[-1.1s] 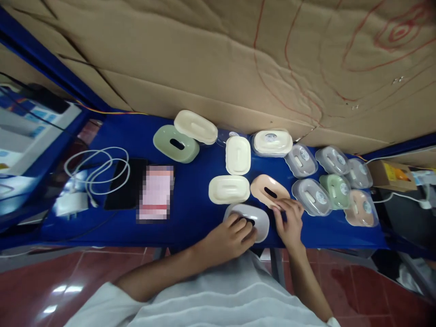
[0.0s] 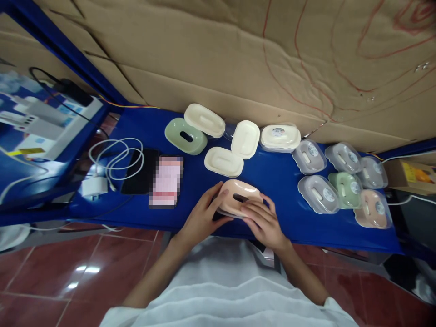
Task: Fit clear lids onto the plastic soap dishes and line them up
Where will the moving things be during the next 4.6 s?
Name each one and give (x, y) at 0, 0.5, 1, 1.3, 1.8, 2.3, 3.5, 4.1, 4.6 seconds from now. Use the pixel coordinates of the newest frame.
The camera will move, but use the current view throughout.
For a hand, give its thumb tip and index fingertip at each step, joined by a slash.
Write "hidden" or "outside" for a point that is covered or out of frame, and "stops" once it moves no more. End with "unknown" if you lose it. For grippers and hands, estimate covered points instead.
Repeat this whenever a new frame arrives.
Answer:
grey slotted soap dish: (225, 207) (224, 187) (222, 188) (227, 197) (219, 198) (216, 200) (221, 200) (224, 199) (319, 153)
peach slotted soap dish: (240, 197) (279, 178) stops
cream oval tray: (223, 162) (223, 162) (230, 205) (228, 211) (221, 197) (219, 199) hidden hidden hidden
cream oval tray: (245, 139) (245, 139) (245, 139) (245, 139) (245, 139) (230, 169) (238, 167) stops
clear lid with sticker: (236, 133) (236, 133) (236, 133) (236, 133) (236, 133) (236, 133) (223, 196) (225, 196) (320, 150)
left hand: (229, 215)/(230, 191) (217, 203)/(221, 195) (218, 203)/(220, 195) (222, 214)/(227, 205) (215, 213)/(220, 206) (213, 214)/(219, 207) (218, 209)/(215, 183) (219, 210)/(215, 184) (218, 207)/(221, 188)
right hand: (247, 217)/(239, 210) (263, 199)/(256, 186) (244, 207)/(241, 200) (240, 213)/(234, 201) (240, 191)/(234, 177) (234, 161)/(228, 152) (231, 214)/(222, 196) (233, 214)/(225, 196) (312, 162)/(336, 145)

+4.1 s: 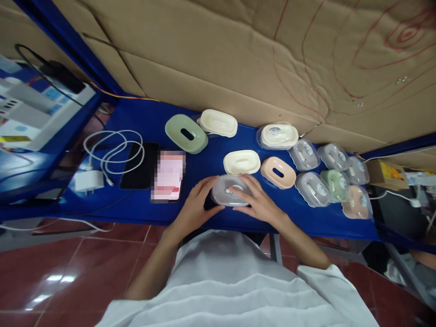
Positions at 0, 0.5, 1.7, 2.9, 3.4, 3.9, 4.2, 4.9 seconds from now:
grey slotted soap dish: (230, 193) (315, 151) stops
peach slotted soap dish: (278, 172) (278, 172) (248, 166) (245, 163) (246, 163) (246, 164) (245, 165) hidden
cream oval tray: (242, 162) (242, 162) (248, 176) (245, 165) hidden hidden hidden hidden
clear lid with sticker: (231, 190) (316, 148) stops
clear lid with sticker: (276, 134) (276, 134) (276, 134) (272, 136) (247, 162) (246, 162) (245, 162) hidden
left hand: (223, 204)/(219, 178) (222, 201)/(225, 183) (235, 178)/(242, 164) (237, 175)/(237, 163) (239, 176)/(236, 142) (240, 176)/(240, 152) (238, 177)/(240, 153) (242, 182)/(250, 166)
right hand: (236, 208)/(228, 191) (308, 159)/(329, 144) (254, 184)/(254, 168) (272, 149)/(278, 135) (255, 176)/(254, 160) (254, 176)/(251, 161) (252, 180)/(252, 161) unknown

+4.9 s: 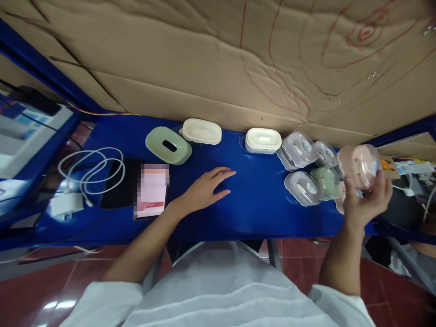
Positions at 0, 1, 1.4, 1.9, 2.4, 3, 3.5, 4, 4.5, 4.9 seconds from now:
grey slotted soap dish: hidden hidden (252, 147) (252, 147) (246, 157) (238, 172) (241, 170) (238, 173) stops
cream oval tray: (263, 140) (263, 140) (266, 139) (241, 173) (233, 191) (236, 187) (237, 181) (238, 174) stops
cream oval tray: (202, 132) (212, 144) (217, 158) (210, 152) stops
clear lid with sticker: (245, 142) (245, 142) (245, 142) (245, 142) (245, 142) (245, 142) (245, 142) (258, 150) (241, 159) (238, 169)
left hand: (228, 189)/(236, 173) (220, 161)/(222, 150) (225, 170)/(229, 165) (232, 187)/(238, 179) (226, 201)/(234, 190) (228, 188)/(233, 181) (229, 182)/(234, 178) (231, 183)/(235, 175) (232, 171)/(236, 158) (231, 181)/(232, 175)

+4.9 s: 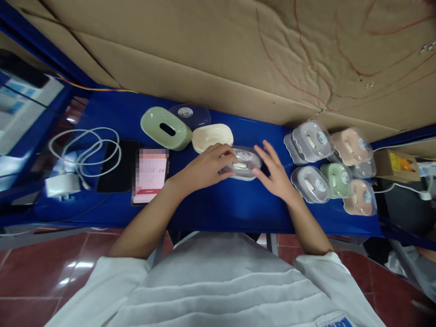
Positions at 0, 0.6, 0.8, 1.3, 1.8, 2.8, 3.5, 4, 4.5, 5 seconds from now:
green slotted soap dish: (166, 128) (166, 128) (166, 128) (166, 128) (166, 128) (177, 135) (226, 140) (234, 157) (230, 161) (234, 160)
grey slotted soap dish: (241, 164) (241, 158) (242, 158) (240, 158) (240, 158) (270, 134) stops
cream oval tray: (240, 165) (241, 159) (242, 159) (240, 160) (241, 160) (270, 136) stops
cream oval tray: (212, 138) (212, 138) (212, 138) (212, 138) (212, 138) (237, 157) (240, 165) (237, 160) (232, 164) (234, 163)
clear lid with sticker: (243, 161) (242, 156) (242, 156) (240, 157) (240, 156) (272, 132) stops
clear lid with sticker: (191, 115) (191, 115) (191, 115) (191, 115) (191, 115) (191, 115) (191, 115) (191, 115) (188, 118) (236, 157)
left hand: (233, 171)/(235, 165) (233, 165)/(241, 151) (233, 168)/(241, 152) (230, 169)/(237, 155) (230, 169)/(237, 158) (205, 147)/(210, 139) (229, 156)/(233, 146) (228, 170)/(233, 164) (201, 141)/(201, 118) (234, 164)/(238, 146)
right hand: (252, 171)/(253, 148) (249, 168)/(249, 150) (246, 171)/(248, 152) (244, 177)/(241, 155) (246, 174)/(239, 157) (245, 173)/(239, 166) (245, 175)/(248, 152) (247, 172)/(238, 162) (242, 179)/(237, 167) (243, 174)/(256, 146)

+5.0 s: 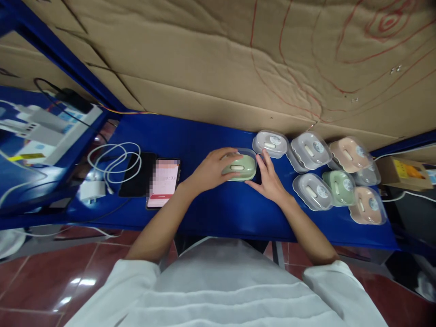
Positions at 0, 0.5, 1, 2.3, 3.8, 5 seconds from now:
grey slotted soap dish: (311, 152) (311, 152) (311, 152) (311, 152) (311, 148) (251, 134)
green slotted soap dish: (238, 167) (241, 165) (240, 162) (230, 161) (217, 152) (207, 157)
grey slotted soap dish: (270, 144) (270, 144) (270, 144) (263, 168) (264, 180) (264, 180)
cream oval tray: (270, 146) (270, 146) (270, 146) (263, 169) (263, 196) (263, 196)
cream oval tray: (237, 168) (240, 166) (240, 163) (228, 161) (231, 176) (231, 176)
clear lid with sticker: (313, 150) (313, 150) (313, 150) (313, 150) (313, 145) (250, 142)
clear lid with sticker: (271, 143) (271, 143) (271, 143) (263, 161) (275, 151) hidden
clear lid with sticker: (239, 163) (242, 163) (241, 160) (231, 158) (197, 148) (197, 148)
left hand: (237, 171)/(241, 155) (237, 179)/(243, 155) (239, 176)/(240, 152) (226, 159)/(228, 146) (234, 161)/(236, 147) (240, 163)/(223, 128)
right hand: (247, 181)/(257, 155) (248, 180)/(249, 158) (248, 177)/(246, 158) (269, 160)/(270, 147) (308, 151)/(325, 141) (259, 137)/(253, 136)

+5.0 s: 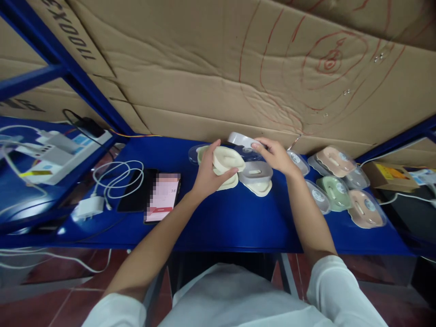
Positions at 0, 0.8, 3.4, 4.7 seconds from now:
grey slotted soap dish: (244, 142) (262, 151) (262, 151) hidden
peach slotted soap dish: (336, 162) (336, 162) (315, 147) (256, 144)
cream oval tray: (228, 161) (237, 165) (247, 169) (245, 175)
clear lid with sticker: (244, 148) (261, 158) (261, 158) hidden
clear lid with sticker: (337, 160) (337, 160) (317, 146) (258, 159)
left hand: (237, 169)/(220, 140) (240, 176)/(242, 166) (245, 182)/(247, 160) (230, 164)/(210, 139)
right hand: (252, 145)/(247, 146) (281, 164)/(292, 152) (307, 154)/(319, 138) (266, 147)/(255, 141)

